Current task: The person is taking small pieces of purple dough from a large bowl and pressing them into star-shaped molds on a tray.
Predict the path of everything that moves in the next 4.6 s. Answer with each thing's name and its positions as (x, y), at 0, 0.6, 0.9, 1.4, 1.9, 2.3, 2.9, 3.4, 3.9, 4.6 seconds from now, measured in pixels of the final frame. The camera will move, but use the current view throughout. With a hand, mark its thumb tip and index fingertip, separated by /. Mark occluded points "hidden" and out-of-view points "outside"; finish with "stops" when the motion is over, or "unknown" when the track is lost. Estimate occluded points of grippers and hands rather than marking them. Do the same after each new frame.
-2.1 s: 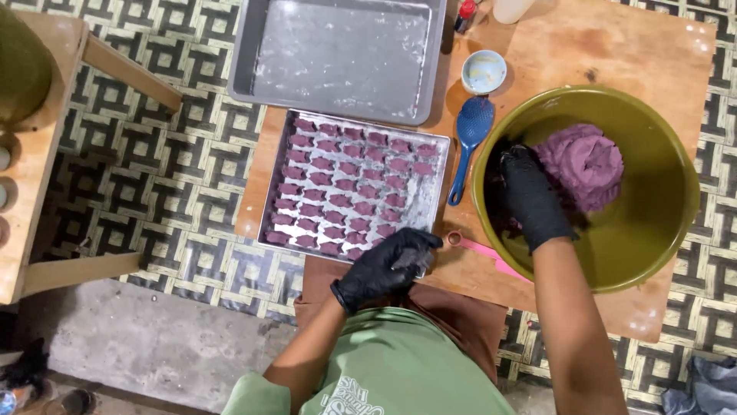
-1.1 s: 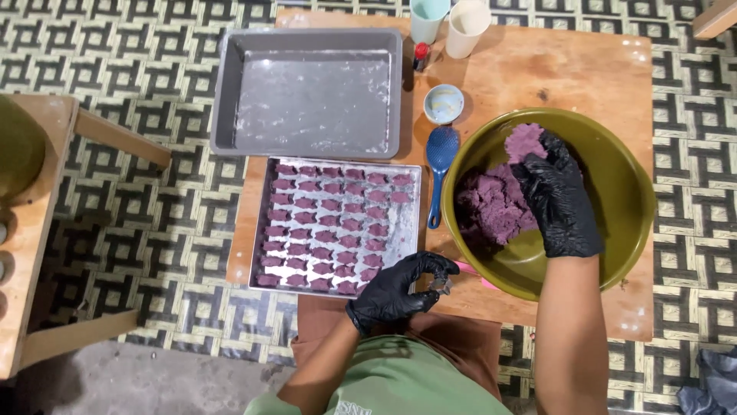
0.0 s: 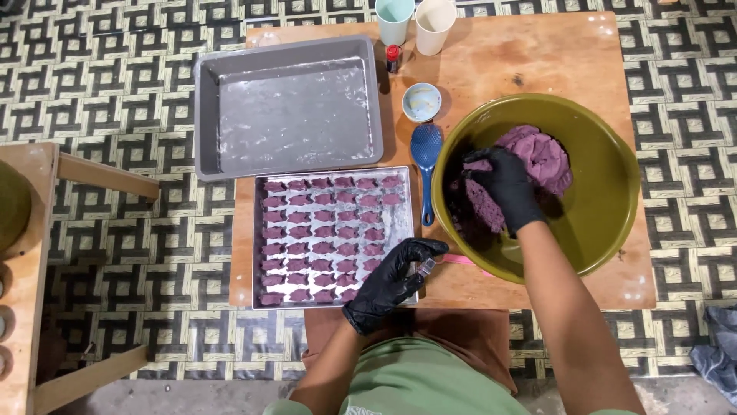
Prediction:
small metal cookie cutter: (424, 267) (396, 251) (406, 250) stops
handful of purple dough: (477, 167) (487, 141) (524, 151) (533, 158) (497, 137) (527, 153) (495, 136) (528, 155) (525, 145) (501, 134)
left hand: (429, 271)/(433, 258) (399, 257)/(399, 237) (424, 252)/(422, 229) (421, 253)/(421, 233) (421, 255)/(423, 237) (416, 241)/(419, 230) (420, 260)/(421, 242) stops
right hand: (465, 174)/(466, 159) (496, 126)/(499, 128) (529, 118)/(518, 133) (556, 95)/(528, 118) (550, 101)/(523, 118) (545, 106)/(525, 125) (537, 115)/(520, 122) (532, 121)/(513, 129) (535, 125)/(527, 126) (555, 117)/(523, 120)

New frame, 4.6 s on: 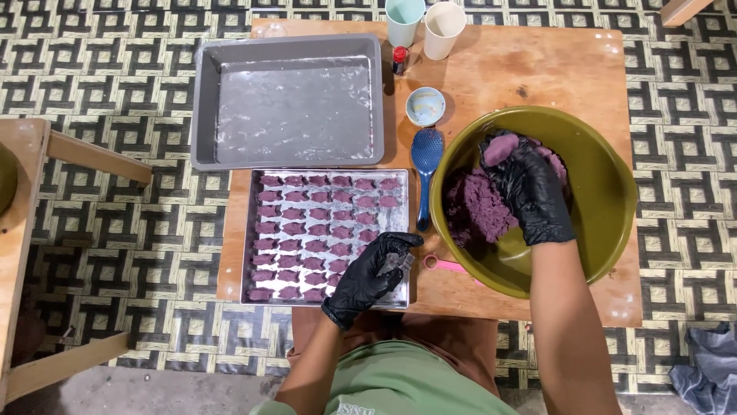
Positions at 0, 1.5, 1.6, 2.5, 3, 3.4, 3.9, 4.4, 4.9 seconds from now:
handful of purple dough: (500, 149) (512, 153) (508, 142) (526, 134) (516, 143) (505, 150) (517, 144) (520, 137) (533, 140)
right hand: (555, 136)/(523, 136) (547, 134)/(525, 142) (554, 134)/(525, 138) (524, 139)/(505, 125) (523, 136)/(512, 131) (517, 136)/(517, 136) (520, 136)/(517, 133) (504, 138)/(516, 126) (506, 143)/(522, 123)

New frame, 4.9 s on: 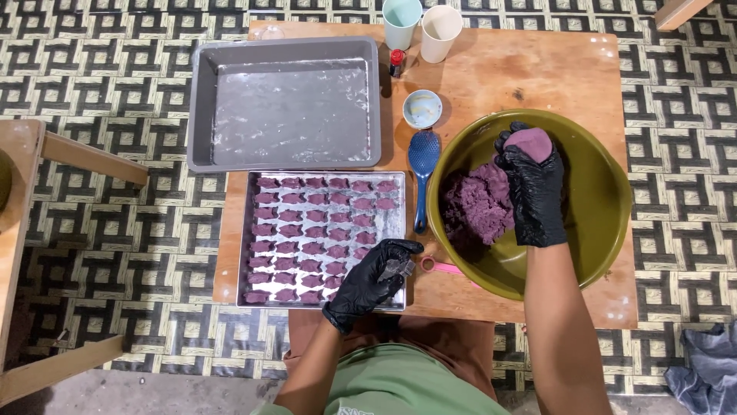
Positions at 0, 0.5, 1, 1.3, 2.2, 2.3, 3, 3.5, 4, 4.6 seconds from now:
small metal cookie cutter: (398, 267) (398, 268) (393, 267) (386, 268) (480, 207) (482, 206) (483, 204) (484, 197) (488, 201) (490, 198)
handful of purple dough: (529, 144) (530, 147) (533, 139) (530, 138) (496, 205) (499, 203) (498, 203) (499, 201) stops
left hand: (405, 273)/(411, 261) (405, 276)/(413, 262) (408, 271)/(410, 254) (398, 269)/(398, 250) (490, 219)/(480, 187) (493, 216)/(483, 183) (494, 219)/(487, 188) (498, 205)/(488, 189) (511, 211)/(483, 158) (504, 206)/(484, 187)
right hand: (502, 147)/(518, 127) (525, 133)/(530, 127) (540, 139)/(539, 135) (545, 139)/(540, 134) (533, 196)/(508, 185) (530, 200)/(506, 188) (523, 199)/(506, 191) (528, 198)/(510, 189) (530, 192)/(514, 182) (535, 197)/(527, 184)

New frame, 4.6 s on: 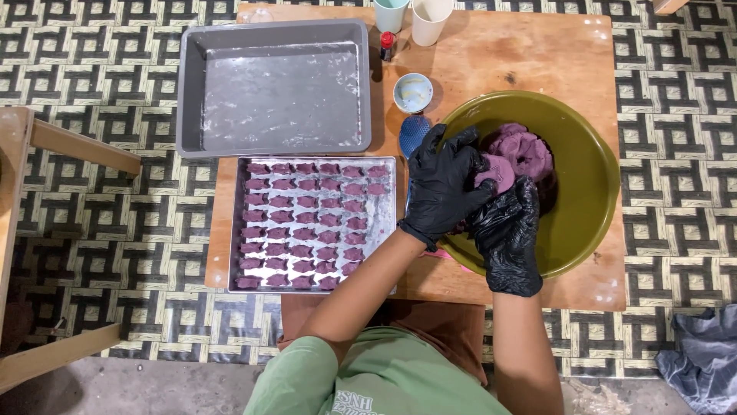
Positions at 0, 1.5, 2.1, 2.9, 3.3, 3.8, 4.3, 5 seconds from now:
small metal cookie cutter: (480, 174) (481, 179) (478, 186) (473, 189) (459, 175) (422, 198) (376, 223) (357, 228)
handful of purple dough: (494, 174) (495, 173) (495, 177) (487, 185) (506, 177) (462, 185) stops
small cut-out purple dough cookie: hidden hidden hidden hidden (457, 175) (421, 198) (374, 225) (358, 229)
left hand: (494, 182)/(474, 163) (483, 184)/(477, 149) (496, 194)/(484, 163) (484, 207)/(482, 167) (464, 191)/(457, 163) (426, 205)/(415, 188) (380, 232)/(378, 211) (357, 236)/(357, 220)
right hand: (525, 172)/(518, 160) (512, 181)/(495, 167) (515, 184)/(494, 183) (511, 176)/(486, 174) (491, 179)/(487, 172) (465, 190)/(463, 169) (370, 221)/(363, 206) (367, 242)/(370, 212)

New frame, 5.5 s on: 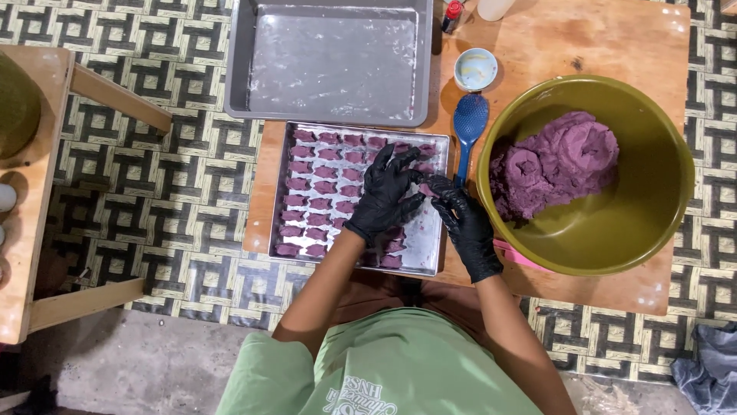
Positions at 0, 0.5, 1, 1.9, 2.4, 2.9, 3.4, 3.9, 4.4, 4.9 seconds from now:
small metal cookie cutter: (421, 188) (417, 184) (416, 183) (418, 180) (418, 180) (424, 179) (407, 168) (343, 167) (349, 177) (418, 191)
left hand: (426, 194)/(421, 183) (416, 183)/(413, 170) (410, 182)/(410, 170) (416, 176)/(417, 158) (416, 179)/(416, 163) (430, 191)/(426, 166) (412, 183)/(405, 162) (357, 172)/(340, 154) (362, 185)/(345, 164) (426, 197)/(415, 177)
right hand: (430, 198)/(432, 180) (459, 179)/(437, 172) (420, 190)/(422, 169) (418, 184)/(420, 172) (419, 190)/(418, 174) (433, 189)/(435, 163) (436, 188)/(458, 168) (428, 191)/(437, 168) (426, 195)/(432, 170) (535, 176)/(555, 135)

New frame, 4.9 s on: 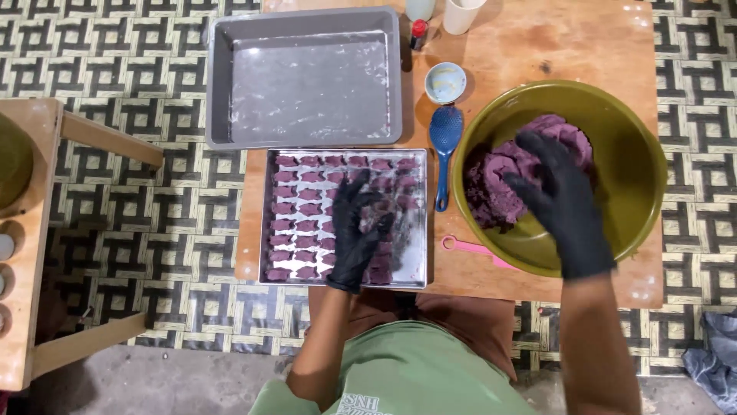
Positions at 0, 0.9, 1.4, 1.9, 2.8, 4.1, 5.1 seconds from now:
small metal cookie cutter: (386, 209) (412, 223) (415, 217) stops
handful of purple dough: (500, 171) (493, 159) (562, 171) (588, 174) (596, 169) (602, 170) (602, 165)
left hand: (394, 214)/(381, 196) (428, 231)/(418, 211) (428, 227)/(419, 205) (428, 221)/(419, 199) (428, 221)/(421, 200) (429, 225)/(419, 203) (424, 226)/(416, 206)
right hand: (496, 185)/(510, 143) (487, 167)/(490, 147) (621, 148)/(584, 134) (605, 154)/(583, 140) (616, 153)/(597, 129) (637, 160)/(623, 142) (636, 156)/(613, 133)

